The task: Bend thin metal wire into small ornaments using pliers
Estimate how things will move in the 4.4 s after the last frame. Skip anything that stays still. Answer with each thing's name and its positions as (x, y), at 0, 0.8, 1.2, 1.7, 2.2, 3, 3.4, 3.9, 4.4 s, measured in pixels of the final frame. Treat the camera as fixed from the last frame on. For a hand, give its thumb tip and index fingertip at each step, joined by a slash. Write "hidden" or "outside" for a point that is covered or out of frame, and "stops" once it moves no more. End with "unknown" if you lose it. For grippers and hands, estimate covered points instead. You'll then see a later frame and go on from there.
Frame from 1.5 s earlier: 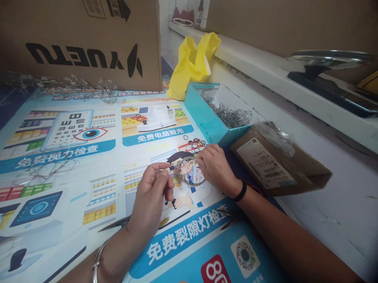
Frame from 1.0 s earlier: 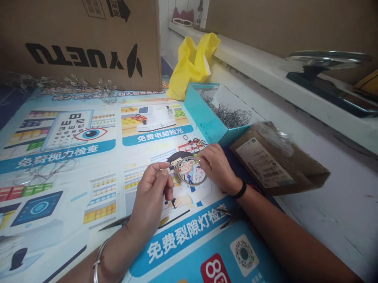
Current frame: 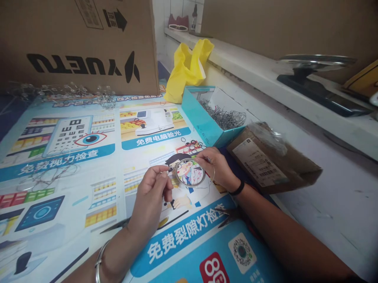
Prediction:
left hand: (168, 172)/(169, 170) (169, 172)/(171, 171) (172, 173)/(174, 173) stops
right hand: (195, 159)/(199, 164) (196, 161)/(199, 164) (194, 163)/(203, 166) (194, 164)/(201, 164) (193, 172)/(184, 168) (204, 164)/(209, 174) (202, 162)/(209, 171) (199, 160)/(205, 170) (198, 161)/(202, 169)

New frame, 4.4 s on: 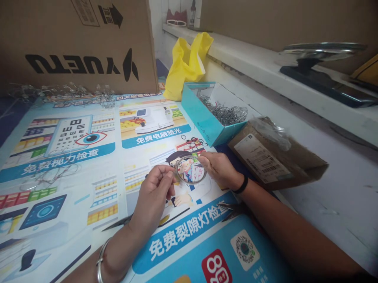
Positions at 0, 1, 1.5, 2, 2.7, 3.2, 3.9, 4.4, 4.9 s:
right hand: (198, 158)/(203, 166) (199, 157)/(204, 167) (203, 150)/(206, 165) (220, 143)/(215, 163) (213, 144)/(217, 162) (208, 148)/(213, 162) stops

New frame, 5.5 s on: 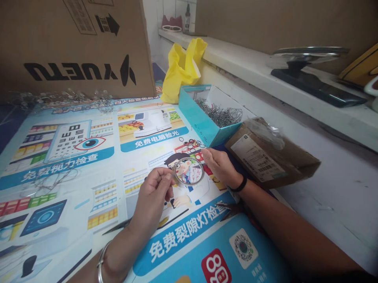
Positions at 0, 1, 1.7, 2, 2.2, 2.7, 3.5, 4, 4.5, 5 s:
right hand: (203, 150)/(210, 163) (201, 151)/(208, 162) (201, 151)/(206, 163) (201, 152)/(207, 164) (201, 152)/(206, 164) (203, 151)/(207, 163) (202, 152)/(207, 163) (204, 146)/(205, 162) (205, 147)/(204, 167) (201, 152)/(205, 164)

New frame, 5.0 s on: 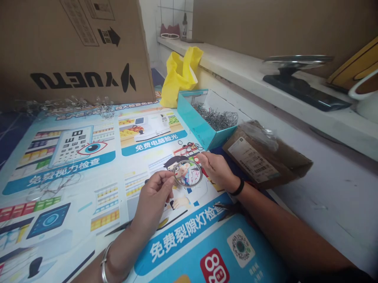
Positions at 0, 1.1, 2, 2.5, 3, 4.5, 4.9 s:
left hand: (174, 176)/(174, 176) (175, 176)/(174, 176) (174, 177)/(173, 174) (179, 182)/(177, 176) (178, 183)/(177, 187) (168, 175)/(170, 176) (168, 176)/(170, 176)
right hand: (198, 155)/(203, 166) (196, 156)/(200, 167) (199, 150)/(200, 165) (193, 160)/(195, 179) (182, 185)/(186, 184) (193, 160)/(199, 167) (193, 160)/(198, 166)

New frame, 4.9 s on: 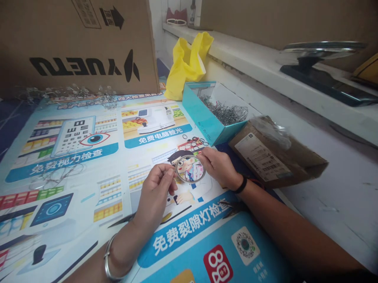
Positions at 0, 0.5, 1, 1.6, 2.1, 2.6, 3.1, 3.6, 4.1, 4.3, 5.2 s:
left hand: (173, 170)/(175, 171) (174, 171)/(175, 171) (186, 177)/(183, 170) (182, 178)/(182, 184) (184, 180)/(183, 188) (185, 180)/(183, 190) (180, 177)/(179, 185) (171, 173)/(172, 174) (176, 176)/(178, 181) (177, 177)/(179, 183) (186, 186)/(183, 172)
right hand: (199, 155)/(204, 162) (199, 154)/(207, 163) (199, 155)/(209, 166) (191, 180)/(192, 176) (189, 184)/(194, 184) (189, 186)/(191, 183) (196, 177)/(197, 176) (196, 174)/(196, 182) (191, 186)/(192, 184) (190, 185)/(189, 187) (203, 152)/(203, 164)

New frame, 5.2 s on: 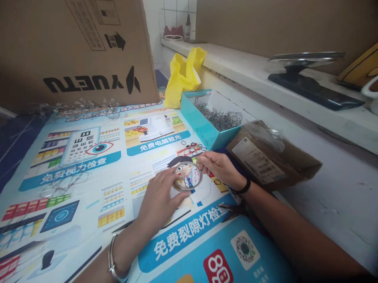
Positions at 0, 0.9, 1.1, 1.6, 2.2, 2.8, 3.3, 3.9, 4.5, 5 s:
left hand: (185, 191)/(182, 178) (182, 187)/(181, 175) (182, 187)/(181, 175) (182, 187)/(181, 176) (182, 187)/(182, 176) (181, 184)/(180, 175) (177, 182)/(179, 179) (177, 185)/(185, 181) (178, 189)/(186, 184) (176, 178)/(179, 175)
right hand: (199, 158)/(200, 169) (194, 160)/(197, 168) (194, 159)/(198, 168) (193, 159)/(201, 168) (193, 160)/(201, 169) (194, 158)/(194, 168) (193, 167)/(187, 176) (192, 169)/(180, 179) (187, 186)/(191, 189) (197, 161)/(199, 168)

